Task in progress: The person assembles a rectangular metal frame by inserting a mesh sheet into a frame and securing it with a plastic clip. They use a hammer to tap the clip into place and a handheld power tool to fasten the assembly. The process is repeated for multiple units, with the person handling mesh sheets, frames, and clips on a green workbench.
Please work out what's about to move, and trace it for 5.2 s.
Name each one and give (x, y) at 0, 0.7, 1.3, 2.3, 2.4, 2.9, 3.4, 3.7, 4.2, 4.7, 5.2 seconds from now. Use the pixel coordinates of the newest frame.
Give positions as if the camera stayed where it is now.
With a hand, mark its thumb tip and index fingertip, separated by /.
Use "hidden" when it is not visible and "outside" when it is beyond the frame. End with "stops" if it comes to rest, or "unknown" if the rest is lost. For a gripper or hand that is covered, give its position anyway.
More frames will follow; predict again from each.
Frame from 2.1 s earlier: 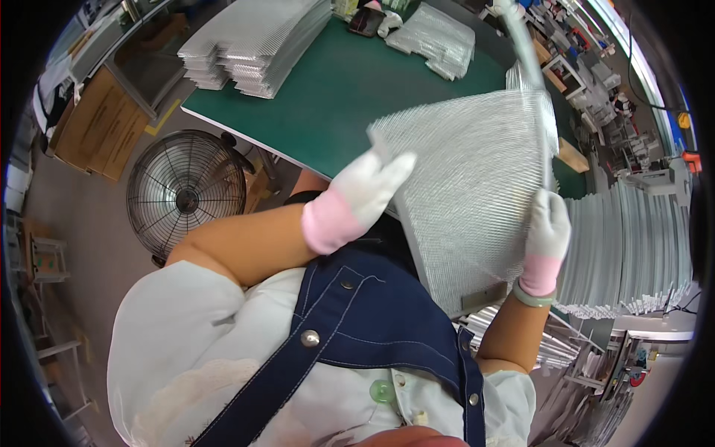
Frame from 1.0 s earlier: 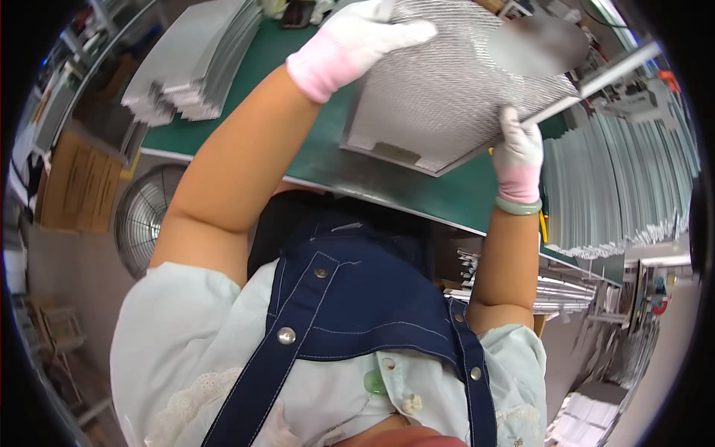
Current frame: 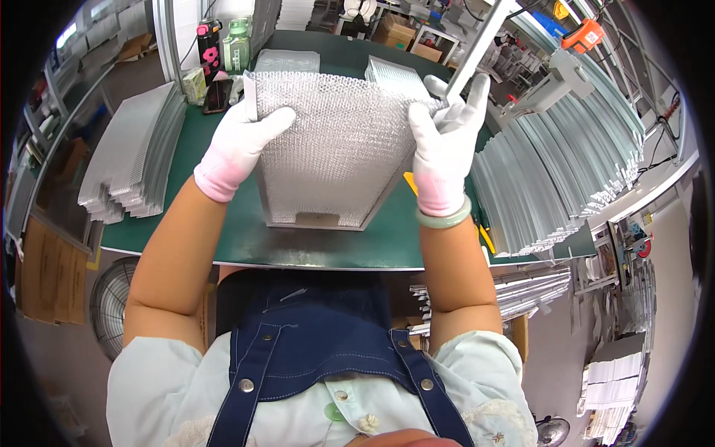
framed metal mesh filter: (332, 151) (341, 179) (329, 222) (329, 219) (328, 219) (318, 221) (315, 226) (316, 227) (316, 233) (346, 186) (331, 167)
left hand: (289, 115)/(299, 96) (303, 146)/(312, 128) (306, 151)/(293, 127) (306, 166)/(303, 132) (306, 164)/(300, 132) (301, 172)/(296, 137) (304, 175)/(300, 143) (304, 174)/(300, 147) (299, 181)/(291, 154) (312, 139)/(308, 90) (392, 241)/(391, 221)
right hand: (410, 105)/(466, 74) (424, 146)/(415, 111) (388, 179)/(384, 160) (392, 183)/(387, 163) (390, 182)/(385, 165) (340, 166)/(339, 150) (341, 174)/(339, 150) (338, 172)/(337, 153) (333, 184)/(329, 158) (438, 166)/(442, 150) (390, 238)/(390, 228)

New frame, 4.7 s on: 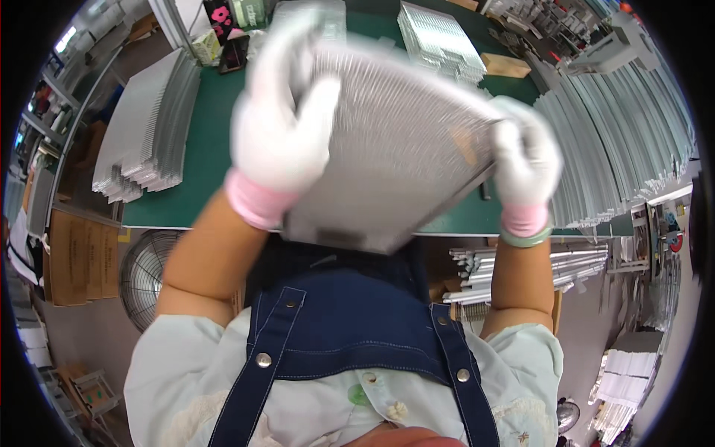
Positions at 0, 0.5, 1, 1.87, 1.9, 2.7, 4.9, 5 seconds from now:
framed metal mesh filter: (380, 145) (361, 121) (353, 95) (360, 91) (360, 89) (419, 81) (418, 104) (416, 104)
small black-handled hammer: (484, 188) (484, 188) (488, 141) (502, 167) (502, 165) (470, 195) stops
orange power screwdriver with gray screw feeder: (620, 39) (620, 39) (620, 39) (620, 39) (620, 39) (603, 12) hidden hidden
left hand: (332, 88)/(320, 28) (435, 211)/(435, 187) (442, 177)/(427, 148) (451, 181)/(428, 149) (450, 183)/(430, 149) (468, 183)/(460, 160) (494, 174)/(493, 142) (493, 173)/(491, 143)
right hand: (492, 124)/(497, 104) (431, 200)/(431, 189) (475, 153)/(481, 154) (531, 194)/(527, 166) (524, 193)/(521, 166) unknown

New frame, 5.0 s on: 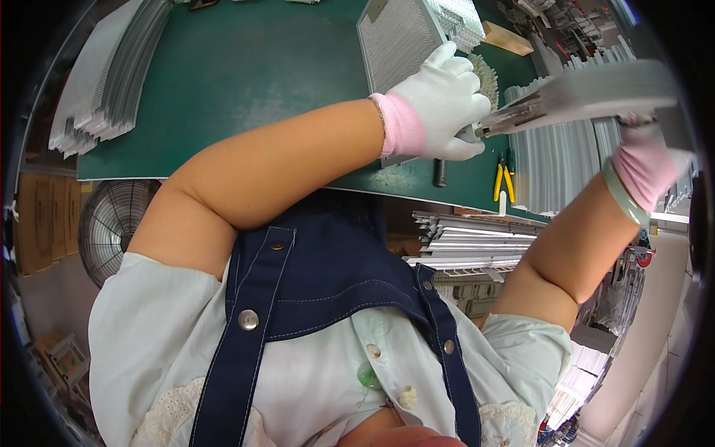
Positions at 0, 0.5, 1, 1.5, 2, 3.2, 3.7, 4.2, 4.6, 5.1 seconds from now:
framed metal mesh filter: (399, 54) (398, 57) (397, 55) (351, 71) (303, 130) (429, 220) (416, 202) (416, 203) (414, 205) (409, 195)
orange power screwdriver with gray screw feeder: hidden (593, 66) (595, 80) (635, 84) (643, 113) (595, 128) (610, 130) (628, 132) (609, 124) (634, 88)
left hand: (475, 145)/(478, 112) (476, 145)/(458, 119) (474, 145)/(465, 116) (413, 178)/(419, 150) (291, 53)/(276, 42) (392, 186)/(402, 171) (401, 157)/(420, 133) (417, 163)/(403, 145) (419, 168)/(406, 149) (408, 160)/(400, 143)

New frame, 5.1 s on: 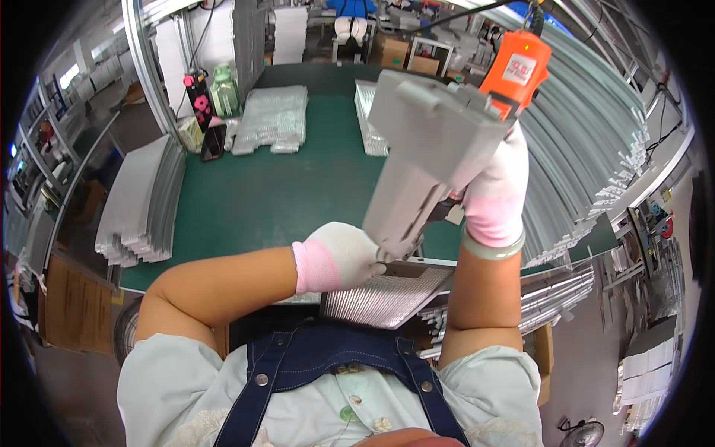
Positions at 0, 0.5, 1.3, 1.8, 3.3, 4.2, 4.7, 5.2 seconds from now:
framed metal mesh filter: (382, 291) (356, 289) (356, 242) (374, 304) (374, 304) (356, 256) (340, 226) (491, 118)
orange power screwdriver with gray screw feeder: (452, 140) (538, 160) (499, 205) (496, 192) (475, 210) (494, 179) (499, 111) hidden
left hand: (377, 265)/(370, 255) (296, 284)/(305, 271) (286, 283)/(299, 267) (457, 258)/(451, 242) (434, 255)/(407, 242) (314, 290)/(324, 296) (271, 291)/(301, 272) (404, 315)/(427, 256)
right hand: (462, 109)/(460, 97) (552, 113)/(543, 98) (495, 188)/(498, 152) (469, 203)/(471, 161) (459, 205)/(460, 168) (503, 135)/(491, 117) (520, 94)/(525, 91) (555, 288)/(553, 266)

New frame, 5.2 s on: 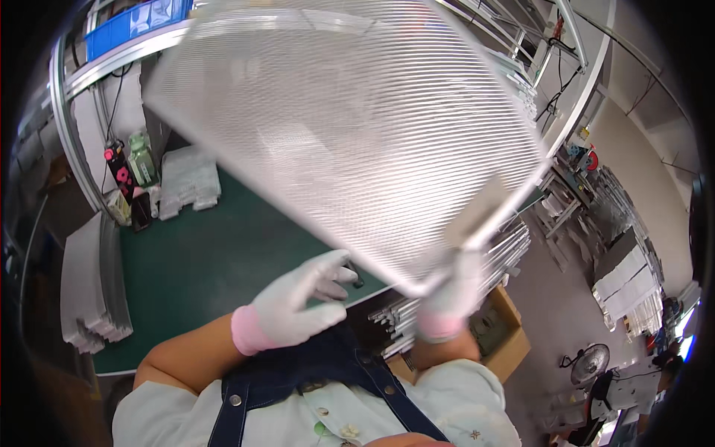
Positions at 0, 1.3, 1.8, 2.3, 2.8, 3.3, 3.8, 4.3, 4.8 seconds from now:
left hand: (341, 310)/(344, 260) (260, 368)/(256, 367) (260, 367)/(257, 364) (245, 400)/(252, 389) (205, 408)/(210, 398) (236, 377)/(231, 382) (185, 391)/(186, 388) (200, 415)/(198, 412) (241, 429)/(245, 425)
right hand: (465, 248)/(458, 232) (290, 354)/(280, 355) (297, 351)/(283, 343) (301, 362)/(300, 362) (273, 373)/(271, 372) (287, 368)/(294, 367) (293, 366)/(295, 367) (290, 351)/(288, 344) (316, 354)/(314, 351)

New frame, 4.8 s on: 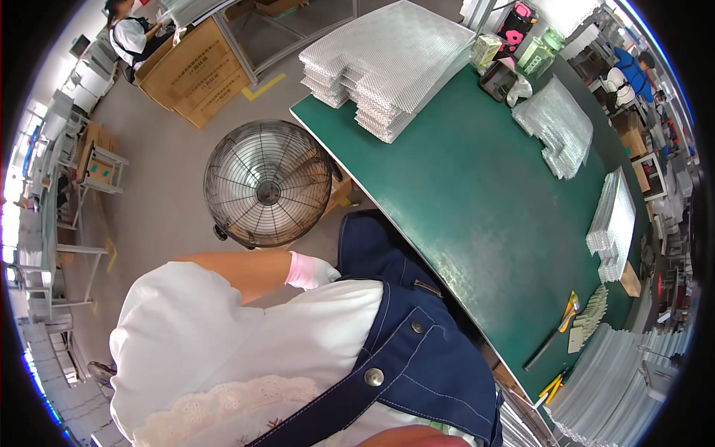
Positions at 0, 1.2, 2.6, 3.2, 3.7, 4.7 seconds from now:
notched silver mesh sheet: (389, 50) (389, 50) (389, 50) (401, 48) outside (503, 234)
left hand: (338, 296)/(342, 293) (355, 277)/(353, 282) (331, 291)/(332, 284) (350, 77)/(355, 50) outside (547, 113)/(535, 98)
right hand: (456, 354)/(457, 348) (461, 336)/(458, 336) (461, 350)/(461, 348) (491, 322)/(488, 317) (489, 315)/(486, 308) (519, 280)/(525, 268)

